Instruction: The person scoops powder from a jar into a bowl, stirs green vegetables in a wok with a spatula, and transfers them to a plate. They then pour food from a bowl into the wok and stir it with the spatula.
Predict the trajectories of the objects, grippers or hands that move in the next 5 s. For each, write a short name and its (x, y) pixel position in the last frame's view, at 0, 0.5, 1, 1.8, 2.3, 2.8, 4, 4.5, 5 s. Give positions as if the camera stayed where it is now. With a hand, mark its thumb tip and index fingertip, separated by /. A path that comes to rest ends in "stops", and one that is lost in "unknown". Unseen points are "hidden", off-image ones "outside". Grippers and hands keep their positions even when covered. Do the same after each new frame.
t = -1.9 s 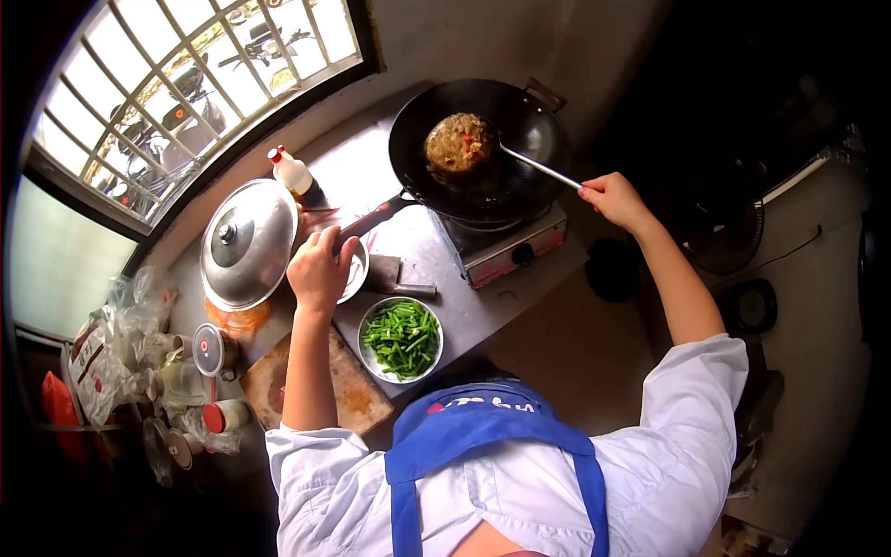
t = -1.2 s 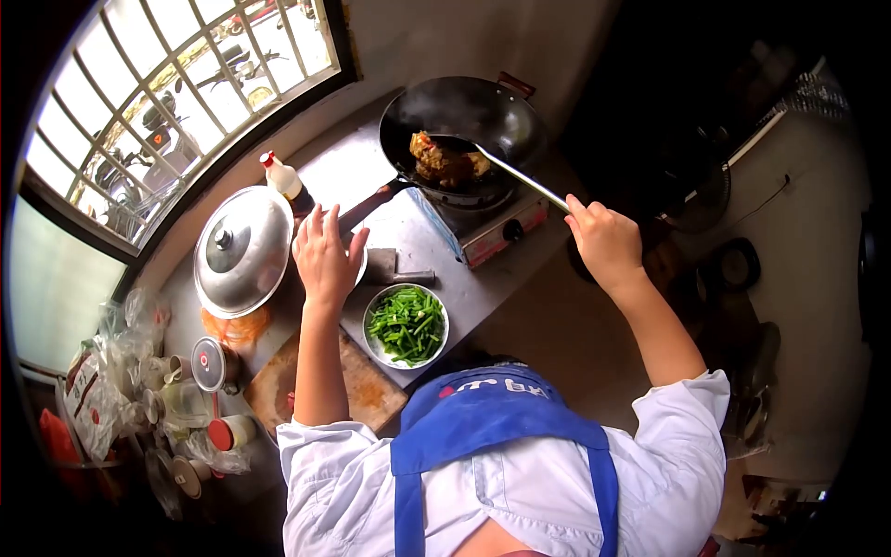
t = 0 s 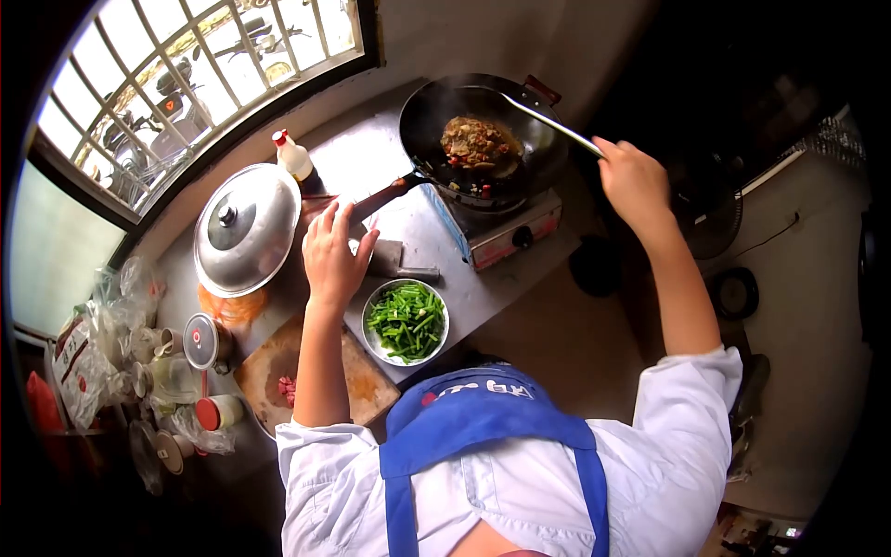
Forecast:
long-handled metal spatula: (543, 118) (515, 157) (574, 179) (555, 181) (554, 179) (551, 182) (538, 164) (544, 154) (552, 153)
stir-fried meat with chili: (477, 143) (486, 159) (493, 148) (491, 153) (491, 153) (490, 156) stops
left hand: (371, 233)/(347, 203) (376, 237)/(352, 202) (399, 278)/(374, 244) (464, 334)/(457, 299) (469, 337)/(464, 302) unknown
right hand: (605, 160)/(598, 141) (566, 192)/(550, 173) (641, 236)/(635, 209) (596, 251)/(593, 230) (594, 247)/(590, 225) (595, 247)/(587, 228) (594, 207)/(590, 192) (600, 194)/(595, 182) (614, 187)/(608, 173)

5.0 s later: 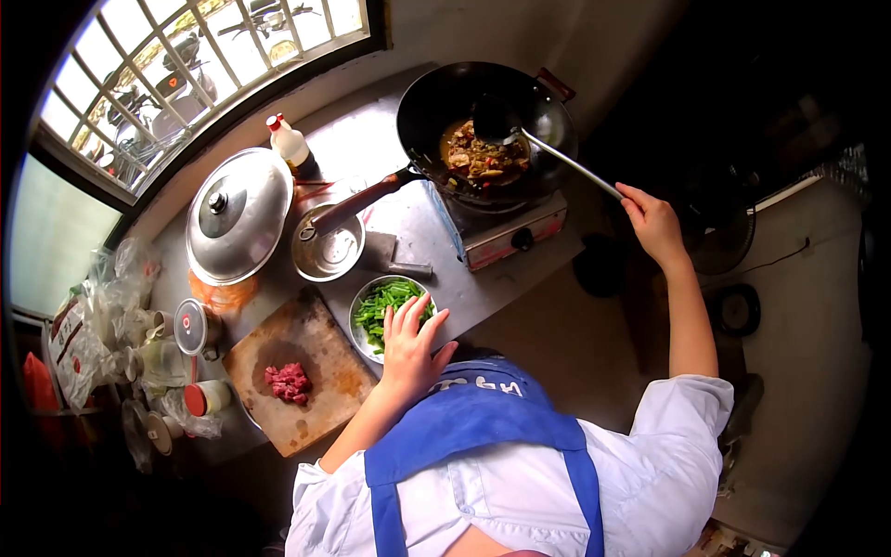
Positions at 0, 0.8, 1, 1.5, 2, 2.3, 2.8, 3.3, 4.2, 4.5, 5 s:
long-handled metal spatula: (560, 156) (541, 109) (555, 105) (548, 125) (552, 117) (545, 164) (559, 140) (586, 135) (535, 93) (522, 150) (605, 205)
stir-fried meat with chili: (484, 155) (484, 147) (484, 145) (483, 146) (480, 147) (478, 151) (484, 149) (484, 147) (471, 134) (479, 151) (516, 145)
right hand: (624, 200)/(619, 184) (611, 122)/(604, 112) (629, 123)/(622, 113) (628, 150)/(619, 135) (628, 147)/(622, 133) (617, 200)/(608, 187) (640, 116)/(612, 128) (633, 80)/(623, 109) (571, 76)/(560, 80) (550, 190)/(544, 181) (652, 250)/(648, 238)

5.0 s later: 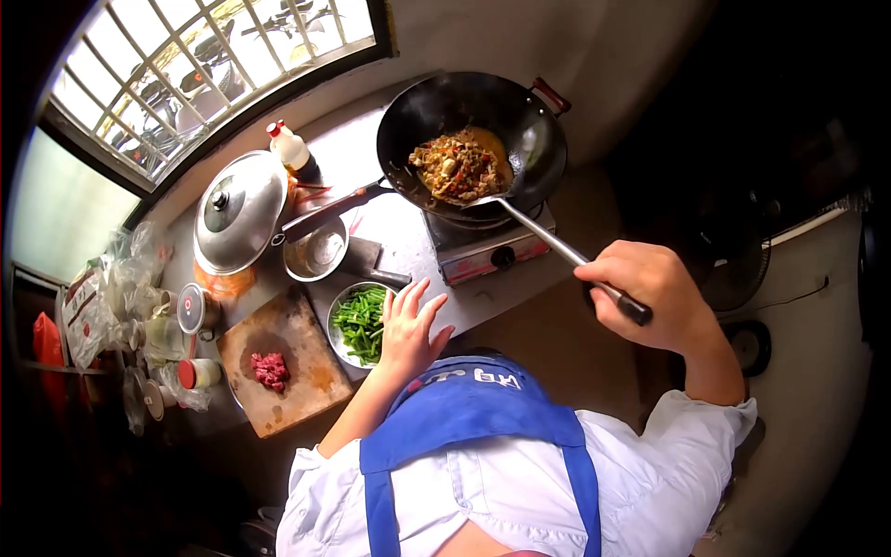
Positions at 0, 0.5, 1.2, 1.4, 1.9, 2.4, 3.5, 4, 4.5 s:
long-handled metal spatula: (543, 234) (547, 193) (496, 197) (488, 219) (546, 204) (539, 216) (582, 177) (548, 190) (549, 192)
left hand: (449, 329)/(444, 296) (445, 344)/(433, 315) (428, 362)/(424, 332) (434, 365)/(433, 335) (463, 351)/(458, 321) (478, 350)/(473, 320) (476, 357)/(471, 327) unknown
right hand: (599, 290)/(591, 276) (610, 217)/(602, 207) (532, 248)/(529, 234) (550, 265)/(542, 255) (623, 244)/(610, 237) (604, 250)/(594, 241) (670, 230)/(637, 216) (604, 225)/(601, 225) (601, 224)/(599, 228)

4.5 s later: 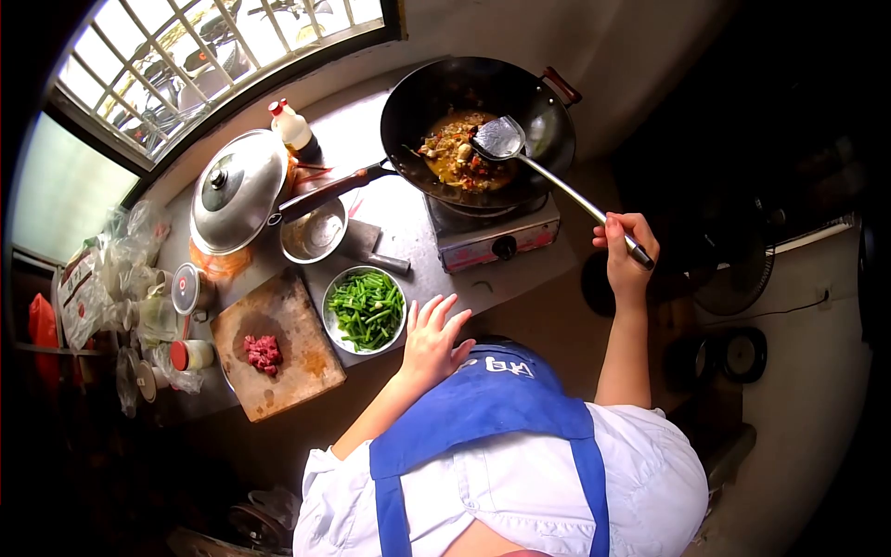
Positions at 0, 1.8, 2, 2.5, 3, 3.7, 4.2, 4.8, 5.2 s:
long-handled metal spatula: (557, 181) hidden (558, 181) (536, 174) (495, 175) (491, 178) (502, 180) (505, 183) (499, 180)

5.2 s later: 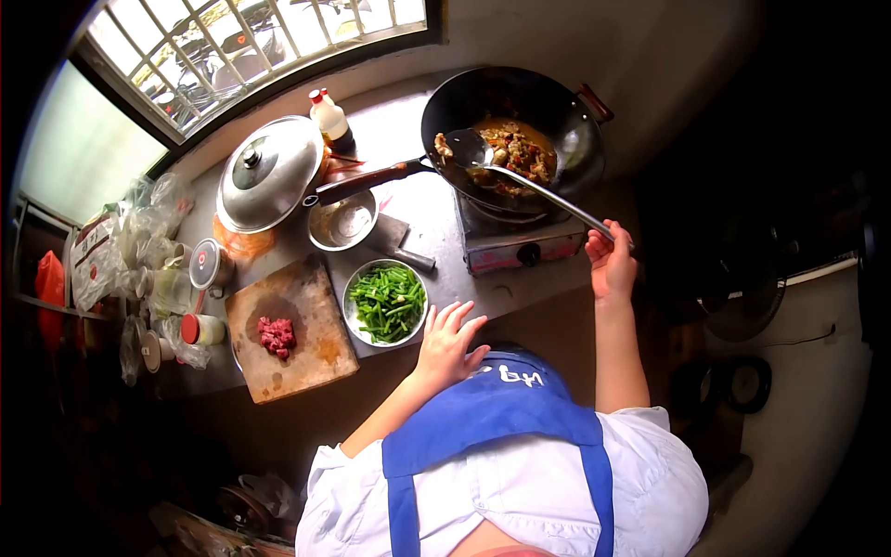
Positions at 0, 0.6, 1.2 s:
long-handled metal spatula: (532, 187) (620, 157) (626, 406)
left hand: (486, 349)/(483, 318) (412, 256)/(459, 241) (419, 295)/(474, 283)
right hand: (618, 222)/(610, 219) (778, 186)/(769, 188) (843, 271)/(836, 285)

